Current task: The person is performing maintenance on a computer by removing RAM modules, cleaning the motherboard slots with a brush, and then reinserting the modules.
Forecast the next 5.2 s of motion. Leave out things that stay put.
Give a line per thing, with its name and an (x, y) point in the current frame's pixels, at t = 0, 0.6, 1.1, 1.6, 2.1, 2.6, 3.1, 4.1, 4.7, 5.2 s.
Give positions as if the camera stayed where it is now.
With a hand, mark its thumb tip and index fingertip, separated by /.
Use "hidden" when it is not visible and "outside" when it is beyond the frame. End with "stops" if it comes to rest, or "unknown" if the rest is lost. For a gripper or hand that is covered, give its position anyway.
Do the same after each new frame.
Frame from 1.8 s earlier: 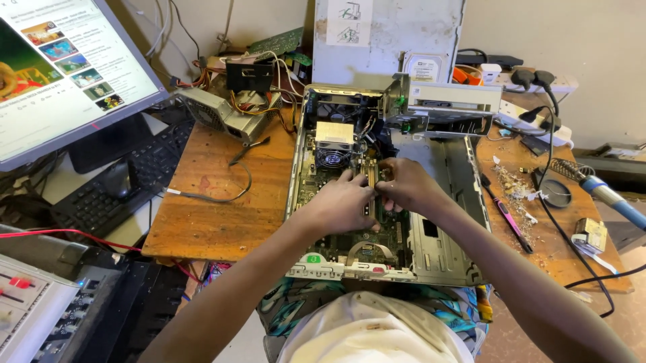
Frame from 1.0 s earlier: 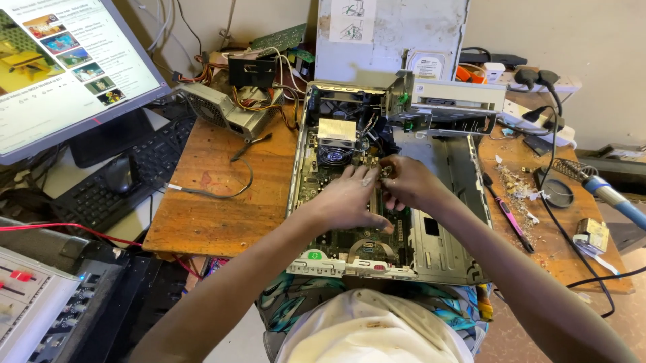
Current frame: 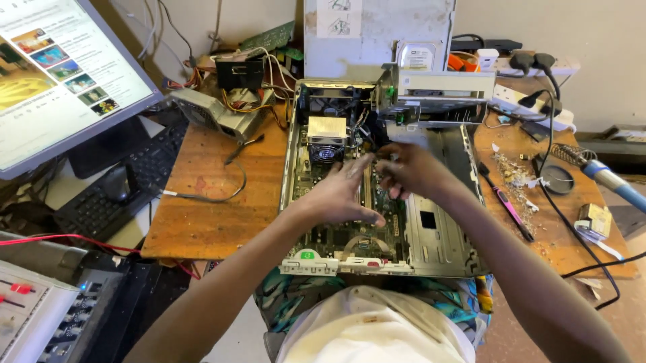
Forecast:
RAM module: (366, 188) (379, 187) stops
left hand: (386, 223)/(371, 153) (382, 223)/(376, 155) (378, 214)/(375, 155) (379, 216)/(376, 152) (379, 221)/(375, 156) (380, 221)/(377, 150) (381, 220)/(375, 144) (374, 218)/(370, 144) (371, 221)/(370, 149) (374, 224)/(378, 153)
right hand: (384, 164)/(381, 153) (405, 160)/(398, 149) (396, 160)/(388, 148) (396, 162)/(388, 148) (397, 161)/(388, 148) (401, 158)/(391, 144) stops

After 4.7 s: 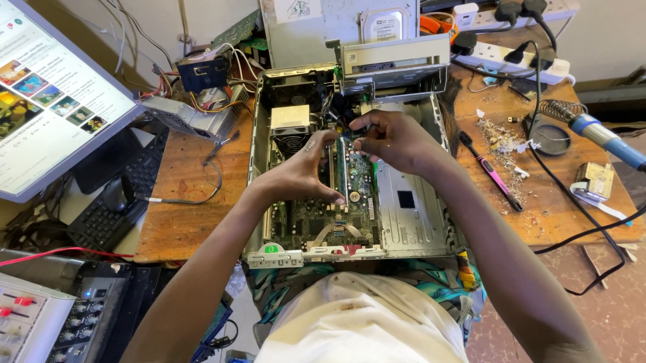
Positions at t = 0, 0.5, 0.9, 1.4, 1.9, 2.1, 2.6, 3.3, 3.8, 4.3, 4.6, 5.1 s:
RAM module: (342, 168) (341, 171) (341, 171) (343, 173) (341, 182) (341, 182) (344, 180) (339, 173) (340, 172) (342, 175) (340, 178) (336, 155)
left hand: (338, 211)/(334, 136) (341, 214)/(342, 140) (344, 213)/(342, 140) (347, 215)/(343, 143) (344, 228)/(343, 144) (349, 229)/(342, 143) (348, 221)/(344, 146) (344, 215)/(332, 133) (348, 218)/(332, 142) (344, 214)/(338, 148) (341, 209)/(337, 151) (340, 212)/(338, 178)
right hand: (363, 145)/(354, 130) (363, 146)/(353, 132) (362, 147)/(354, 132) (361, 146)/(351, 131) (360, 192)/(347, 167) (359, 166)/(352, 151) (354, 144)/(348, 136) (359, 143)/(345, 137) (358, 144)/(345, 136) (363, 143)/(341, 138) (360, 143)/(341, 142) (356, 143)/(343, 138)

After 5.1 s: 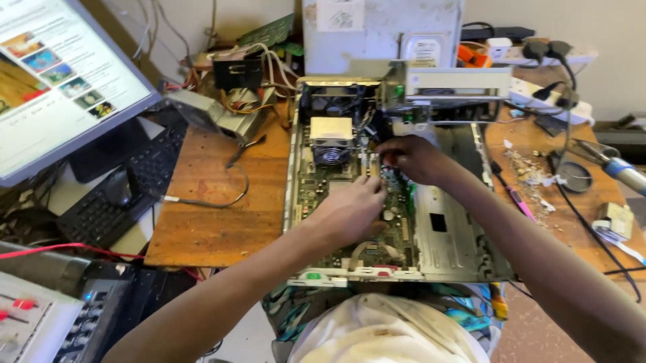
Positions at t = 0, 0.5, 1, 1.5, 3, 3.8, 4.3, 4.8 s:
RAM module: (376, 171) (381, 171) (380, 170) (379, 185) (385, 188) (383, 196) stops
left hand: (381, 230)/(381, 195) (381, 225)/(383, 197) (382, 226)/(380, 194) (381, 226)/(381, 185) (386, 226)/(390, 182) (386, 180)/(370, 192) stops

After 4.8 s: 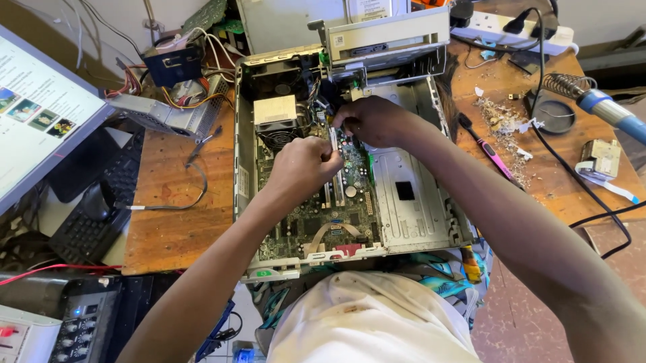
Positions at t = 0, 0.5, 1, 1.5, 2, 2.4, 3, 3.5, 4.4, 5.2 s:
left hand: (337, 155)/(320, 171) (338, 154)/(325, 169) (339, 155)/(329, 166) (344, 183)/(331, 186) (340, 183)/(335, 190) (339, 175)/(328, 186) (342, 173)/(330, 183) (341, 171)/(330, 183) (342, 220)/(337, 165) (339, 210)/(338, 162)

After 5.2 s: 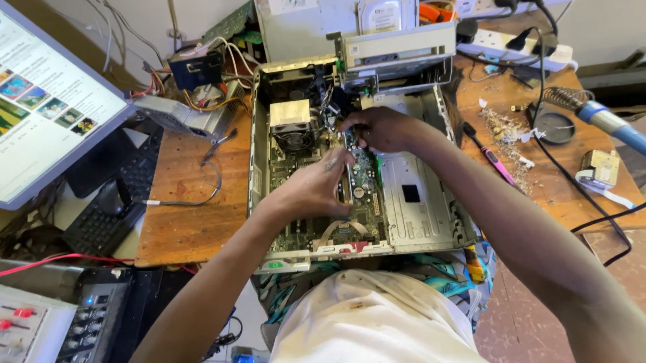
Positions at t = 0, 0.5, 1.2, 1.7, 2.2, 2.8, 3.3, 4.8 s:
left hand: (348, 209)/(348, 163) (355, 210)/(345, 147) (352, 215)/(347, 150) (344, 209)/(338, 148) (298, 148)/(292, 98) (297, 148)/(299, 97) (312, 115)/(312, 103) (283, 89)/(290, 96)
right hand: (365, 131)/(345, 131) (364, 133)/(347, 136) (365, 135)/(341, 136) (362, 130)/(346, 132) (383, 77)/(388, 28) (424, 127)/(433, 101) (417, 149)/(413, 127) (445, 156)/(420, 132)

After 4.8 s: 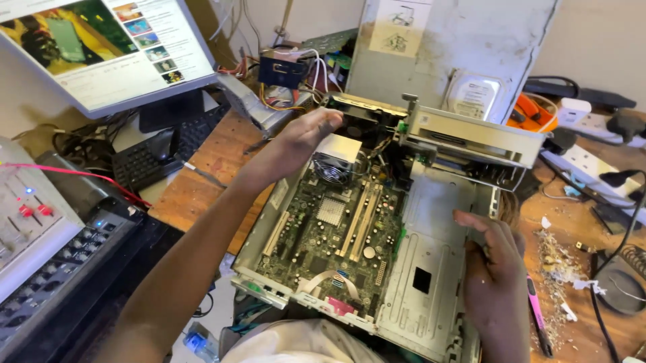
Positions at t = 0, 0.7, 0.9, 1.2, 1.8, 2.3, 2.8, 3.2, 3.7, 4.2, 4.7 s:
left hand: (334, 119)/(340, 125) (271, 176)/(300, 167) (290, 254)/(310, 219) (299, 265)/(309, 230) (295, 270)/(310, 232) (286, 253)/(293, 224) (289, 196)/(285, 196) (301, 191)/(295, 191) (311, 185)/(309, 178) (269, 232)/(280, 185) (263, 220)/(278, 180)
right hand: (473, 255)/(456, 220) (354, 224)/(367, 197) (331, 202)/(338, 156) (320, 175)/(325, 139) (325, 178)/(327, 140) (343, 233)/(327, 188) (417, 284)/(418, 255) (423, 283)/(431, 257) (426, 284)/(426, 258) (466, 273)/(496, 243) (465, 273)/(496, 242)

